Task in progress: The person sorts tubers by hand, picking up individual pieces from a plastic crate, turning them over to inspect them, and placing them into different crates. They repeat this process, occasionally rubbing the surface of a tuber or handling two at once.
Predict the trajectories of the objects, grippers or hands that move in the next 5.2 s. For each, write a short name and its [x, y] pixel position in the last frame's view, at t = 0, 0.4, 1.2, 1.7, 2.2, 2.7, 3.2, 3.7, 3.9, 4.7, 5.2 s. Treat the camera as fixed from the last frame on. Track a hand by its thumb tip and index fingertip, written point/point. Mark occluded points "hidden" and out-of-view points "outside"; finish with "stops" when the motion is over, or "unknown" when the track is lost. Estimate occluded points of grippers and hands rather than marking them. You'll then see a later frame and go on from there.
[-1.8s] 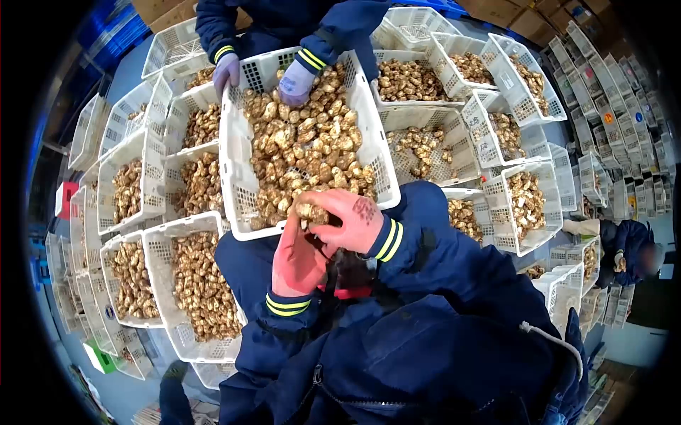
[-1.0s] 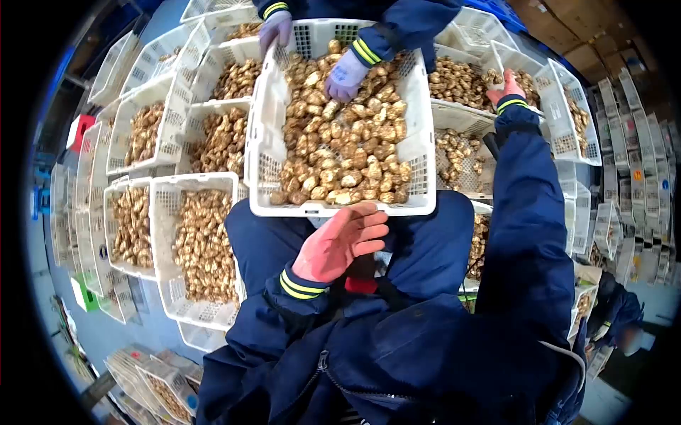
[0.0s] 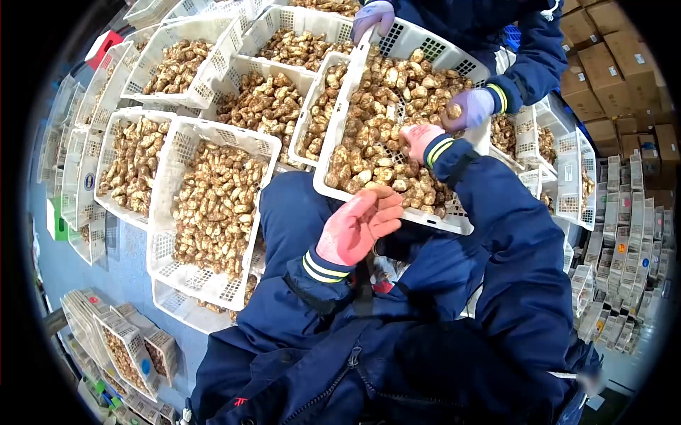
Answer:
brown oblong tuber: hidden [386, 174] [340, 194] [377, 215] [358, 210] [356, 208] [372, 221] [334, 200] [346, 205] [354, 212] [366, 218]
pale rounded tuber: hidden hidden hidden [390, 182] [430, 176] [499, 185] [384, 200] [343, 180] [357, 187] [365, 194] [377, 200]
mottled tan tuber: hidden hidden hidden hidden hidden hidden hidden hidden [387, 160] [456, 159] [514, 187]
left hand: [365, 192]/[388, 188] [363, 183]/[387, 177] [320, 171]/[337, 161] [368, 184]/[376, 171] [343, 177]/[359, 175] [337, 174]/[357, 182] [363, 185]/[379, 174] [315, 170]/[337, 160] [325, 170]/[353, 164] [340, 177]/[364, 171] [356, 182]/[378, 178]
right hand: [404, 145]/[407, 137] [405, 188]/[396, 156] [393, 177]/[384, 166] [407, 178]/[396, 179] [432, 183]/[423, 158] [507, 178]/[495, 163] [410, 160]/[397, 145] [388, 152]/[384, 143] [411, 162]/[397, 148] [467, 171]/[461, 142] [523, 202]/[518, 172]

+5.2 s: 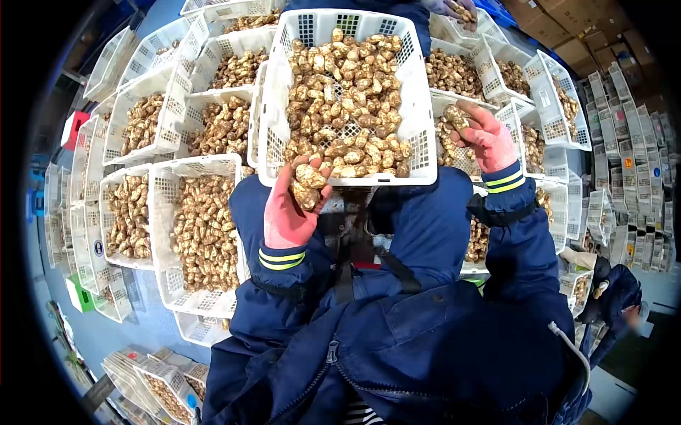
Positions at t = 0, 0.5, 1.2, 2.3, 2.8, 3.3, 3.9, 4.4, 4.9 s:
brown oblong tuber: [304, 195] [319, 196] [309, 214] [302, 207] [315, 211] [318, 207] [315, 208] [315, 207] [379, 179]
pale rounded tuber: [310, 176] [325, 176] [320, 188] [310, 182] [325, 187] [328, 185] [325, 186] [324, 185] [382, 157]
pale elongated tuber: hidden hidden hidden [363, 141] [449, 122] [495, 134] [499, 129] hidden hidden
left hand: [283, 167]/[305, 156] [302, 166]/[318, 158] [302, 176]/[318, 165] [280, 167]/[305, 161] [302, 170]/[323, 166] [307, 166]/[327, 164] [303, 169]/[323, 164] [300, 166]/[323, 162] [282, 167]/[315, 153]
right hand: [471, 129]/[458, 102] [473, 149]/[473, 129] [394, 130]/[387, 122] [369, 130]/[355, 123] [464, 112]/[451, 90] [502, 129]/[502, 111] [494, 135]/[503, 104] [494, 122]/[499, 112] [319, 212]/[307, 170]

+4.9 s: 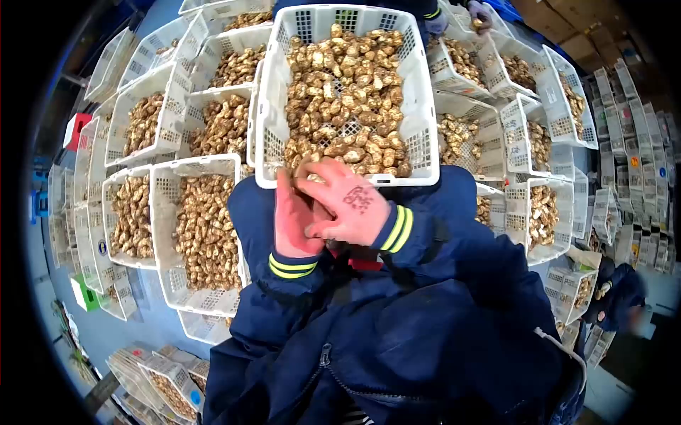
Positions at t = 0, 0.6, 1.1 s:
brown oblong tuber: [377, 181] [453, 150] hidden
pale rounded tuber: [381, 158] [451, 128] hidden
left hand: [277, 170]/[311, 155] [303, 170]/[329, 162] [298, 168]/[323, 159]
right hand: [315, 216]/[302, 174] [457, 128]/[447, 113] [513, 39]/[537, 40]

